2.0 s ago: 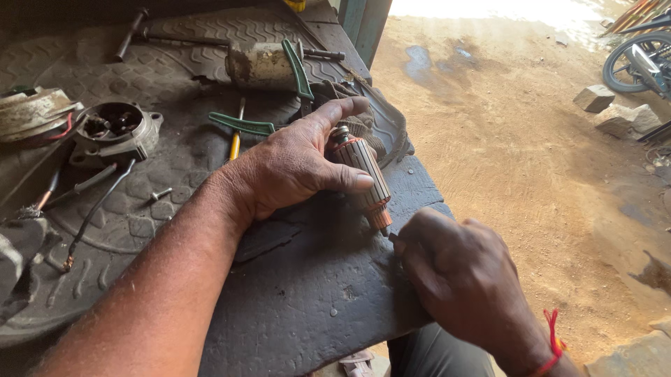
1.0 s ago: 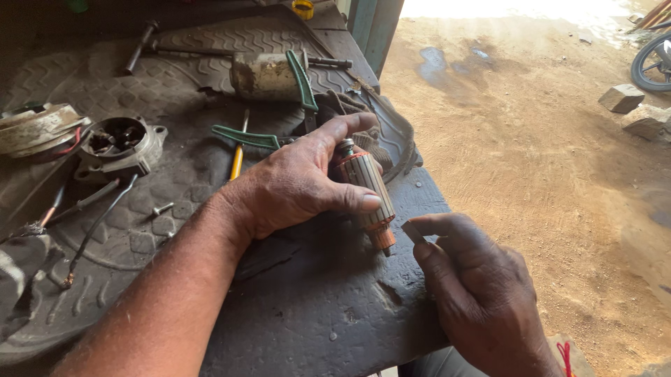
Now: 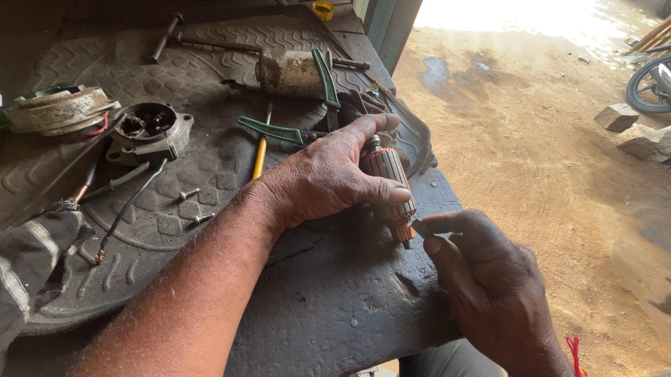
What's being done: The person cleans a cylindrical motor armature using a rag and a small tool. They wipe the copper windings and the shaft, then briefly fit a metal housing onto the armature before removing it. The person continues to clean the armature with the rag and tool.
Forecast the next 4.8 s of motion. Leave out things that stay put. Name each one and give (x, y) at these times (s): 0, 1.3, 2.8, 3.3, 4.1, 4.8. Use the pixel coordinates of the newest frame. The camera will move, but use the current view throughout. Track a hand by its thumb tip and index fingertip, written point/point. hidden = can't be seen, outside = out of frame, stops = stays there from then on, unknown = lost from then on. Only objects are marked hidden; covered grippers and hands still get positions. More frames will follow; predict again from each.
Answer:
small flat metal blade: (421, 228) (421, 231) (421, 242) (418, 236) (413, 232) (420, 243)
left hand: (407, 202)/(391, 120) (399, 208)/(390, 118) stops
right hand: (433, 244)/(427, 232) (431, 246)/(426, 233) (436, 256)/(427, 246) (431, 249)/(421, 237) (427, 248)/(417, 234) (435, 257)/(425, 246)

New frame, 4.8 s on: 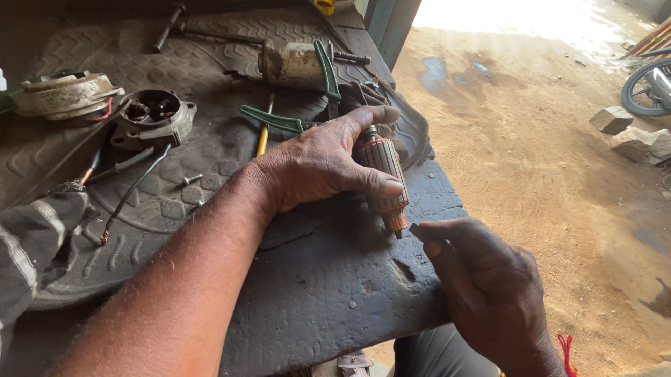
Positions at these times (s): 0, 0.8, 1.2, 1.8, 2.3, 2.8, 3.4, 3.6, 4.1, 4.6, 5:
right hand: (433, 245)/(423, 234) (432, 237)/(424, 226) (428, 236)/(420, 222) (427, 237)/(420, 229) (427, 236)/(418, 223) (436, 254)/(424, 245) (428, 238)/(421, 226) stops

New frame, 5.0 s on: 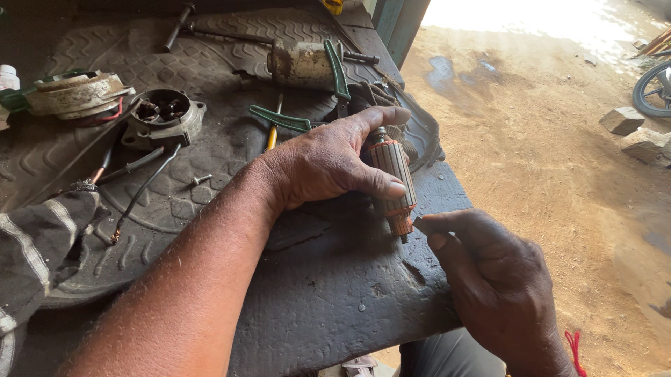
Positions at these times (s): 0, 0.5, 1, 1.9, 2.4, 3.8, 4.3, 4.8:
small flat metal blade: (421, 225) (420, 229) (426, 225) (422, 224) (420, 221) (422, 225) (428, 212) (423, 213)
left hand: (402, 199)/(403, 113) (400, 194)/(404, 110) (394, 196)/(402, 115) (402, 199)/(402, 120) (404, 197)/(400, 119) (401, 197)/(397, 112) (395, 178)/(397, 100) (391, 182)/(397, 109)
right hand: (436, 238)/(427, 228) (436, 248)/(427, 233) (440, 238)/(428, 228) (435, 237)/(426, 226) (434, 234)/(426, 223) (438, 239)/(428, 228) (445, 227)/(434, 213) (436, 226)/(429, 214)

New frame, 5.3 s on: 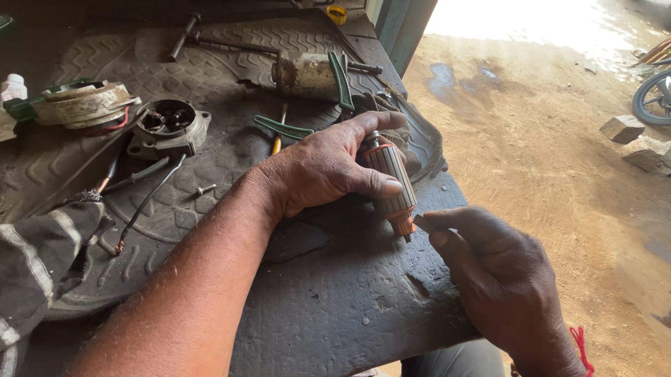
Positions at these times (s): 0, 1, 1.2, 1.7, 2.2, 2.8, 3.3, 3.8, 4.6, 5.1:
small flat metal blade: (424, 223) (418, 226) (421, 247) (437, 222) (423, 224) (418, 223) (417, 223) (422, 241) (421, 222) (419, 222)
right hand: (434, 236)/(427, 223) (430, 248)/(423, 229) (432, 261)/(425, 247) (453, 237)/(444, 224) (436, 238)/(428, 223) (432, 239)/(424, 224) (430, 241)/(423, 224) (439, 255)/(430, 241) (433, 234)/(424, 221) (433, 237)/(425, 225)

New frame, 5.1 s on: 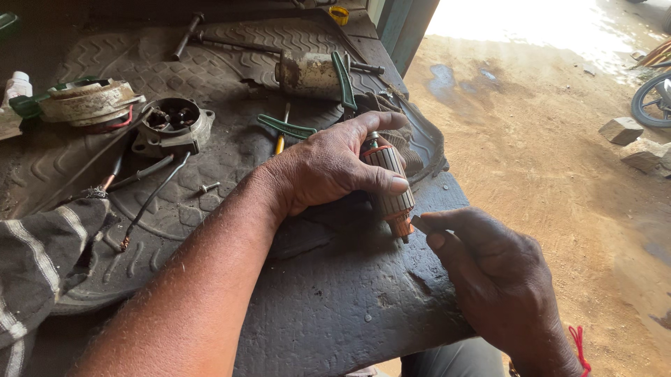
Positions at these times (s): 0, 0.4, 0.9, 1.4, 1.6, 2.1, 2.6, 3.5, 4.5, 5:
right hand: (435, 238)/(427, 226) (429, 234)/(423, 222) (436, 261)/(429, 238) (440, 244)/(429, 227) (431, 237)/(424, 223) (432, 239)/(424, 225) (431, 238)/(423, 226) (430, 237)/(423, 223) (428, 237)/(418, 224) (434, 244)/(426, 231)

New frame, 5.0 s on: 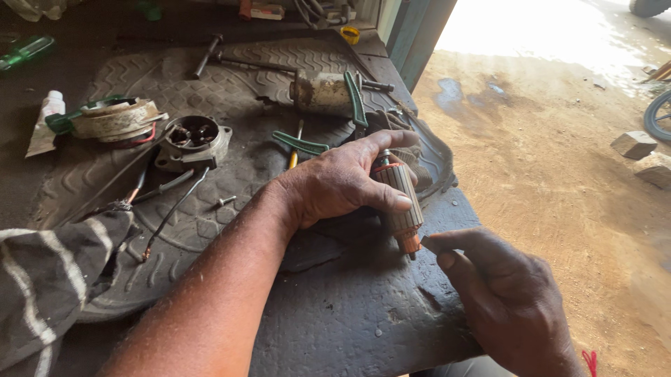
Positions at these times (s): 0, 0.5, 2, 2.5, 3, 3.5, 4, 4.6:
small flat metal blade: (429, 244) (431, 249) (426, 243) (427, 251) (439, 242) (426, 240) (422, 238) (428, 284)
right hand: (445, 260)/(438, 247) (449, 266)/(439, 253) (439, 263)/(432, 243) (448, 278)/(436, 253) (452, 254)/(441, 240) (442, 255)/(432, 241) (436, 253)/(427, 239) (449, 304)/(437, 286)

